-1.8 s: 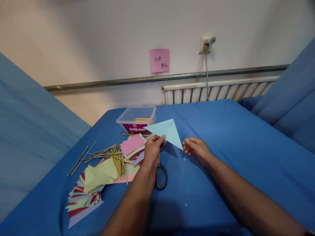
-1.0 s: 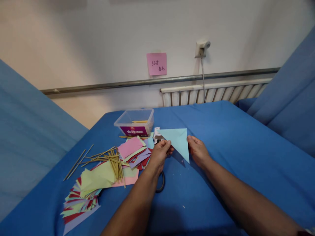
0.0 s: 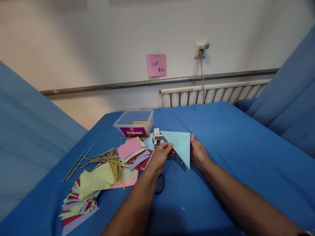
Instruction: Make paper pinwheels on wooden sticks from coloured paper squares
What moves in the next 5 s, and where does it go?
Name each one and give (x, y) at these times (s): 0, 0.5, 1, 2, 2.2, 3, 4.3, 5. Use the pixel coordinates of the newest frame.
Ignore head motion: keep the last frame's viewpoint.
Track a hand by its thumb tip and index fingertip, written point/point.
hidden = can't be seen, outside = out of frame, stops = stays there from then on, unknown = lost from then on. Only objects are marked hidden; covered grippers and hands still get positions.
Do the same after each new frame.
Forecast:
light blue creased paper square: (180, 144) (180, 144) (179, 145) (177, 136) (171, 134) (161, 129) (167, 130) (170, 127)
dark blue-handled scissors: (160, 182) (160, 182) (160, 182) (160, 182) (160, 182) (153, 186) (183, 140) (188, 136)
left hand: (174, 143)/(172, 149) (174, 144)/(173, 150) (189, 155)/(181, 139) (175, 144)/(175, 147) (169, 141)/(168, 147) (159, 137)/(159, 142) (164, 138)/(163, 144) (171, 141)/(169, 142)
right hand: (192, 136)/(181, 141) (191, 135)/(182, 139) (184, 142)/(183, 144) (194, 135)/(193, 140) (196, 133)/(192, 137) (156, 183)/(158, 178) (174, 143)/(179, 143) (180, 141)/(183, 141)

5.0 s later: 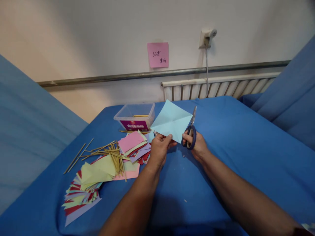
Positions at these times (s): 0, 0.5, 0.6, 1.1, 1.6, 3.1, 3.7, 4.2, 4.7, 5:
light blue creased paper square: (171, 121) (148, 116) (144, 115) (145, 117) (146, 117) stops
dark blue-handled scissors: (191, 129) (180, 149) (177, 151) (174, 151) stops
right hand: (182, 134)/(185, 135) (173, 150)/(180, 154) (172, 153)/(180, 156) (170, 156)/(177, 161) (170, 155)/(175, 162) (168, 155)/(174, 162) stops

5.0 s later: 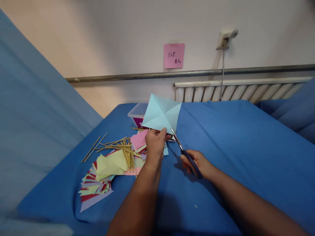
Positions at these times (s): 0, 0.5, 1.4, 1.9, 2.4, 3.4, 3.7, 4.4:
light blue creased paper square: (162, 113) (161, 115) (163, 114) (162, 114) (165, 113) (169, 110) (181, 101) (184, 101)
dark blue-handled scissors: (185, 152) (184, 153) (184, 153) (184, 153) (184, 153) (187, 147) (191, 140) (190, 141)
right hand: (179, 156)/(183, 163) (179, 157)/(183, 163) (178, 157)/(182, 163) (179, 157)/(182, 164) (179, 158)/(182, 164) (182, 149)/(184, 157) (187, 141)/(186, 149) (186, 141)/(185, 149)

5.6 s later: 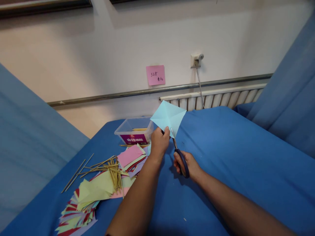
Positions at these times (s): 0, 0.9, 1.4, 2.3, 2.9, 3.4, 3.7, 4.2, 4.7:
light blue creased paper square: (168, 117) (171, 118) (170, 118) (172, 118) (171, 118) (172, 118) (172, 118) (162, 113) (171, 135)
dark blue-handled scissors: (178, 151) (179, 151) (179, 151) (180, 150) (180, 150) (180, 150) (180, 150) (174, 155) (198, 136)
left hand: (168, 127)/(168, 134) (170, 128)/(170, 133) (170, 128)/(170, 134) (171, 129)/(171, 135) (172, 129)/(172, 135) (172, 129)/(172, 135) (172, 129)/(171, 135) (162, 124)/(161, 129) (164, 141)/(163, 140)
right hand: (173, 153)/(175, 161) (174, 152)/(176, 160) (175, 152)/(176, 160) (175, 151)/(176, 160) (175, 151)/(176, 158) (175, 151)/(176, 159) (175, 151)/(176, 159) (171, 160)/(174, 166) (195, 134)/(192, 141)

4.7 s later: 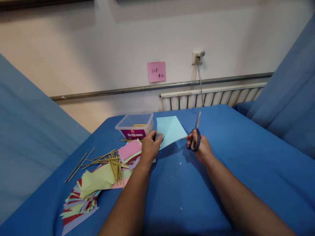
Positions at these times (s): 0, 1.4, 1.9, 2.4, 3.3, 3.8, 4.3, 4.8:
light blue creased paper square: (170, 130) (177, 132) (174, 137) (170, 133) (143, 128) (147, 129) stops
dark blue-handled scissors: (196, 132) (192, 137) (186, 141) (185, 141) (176, 156) stops
left hand: (163, 136)/(162, 135) (157, 134)/(164, 134) (165, 138)/(164, 134) (162, 138)/(163, 138) (134, 133)/(140, 139) (138, 133)/(143, 139) stops
right hand: (193, 129)/(190, 136) (181, 141)/(187, 144) (177, 146)/(180, 145) (175, 147)/(179, 147) (171, 159)/(176, 166) (169, 162)/(175, 170) stops

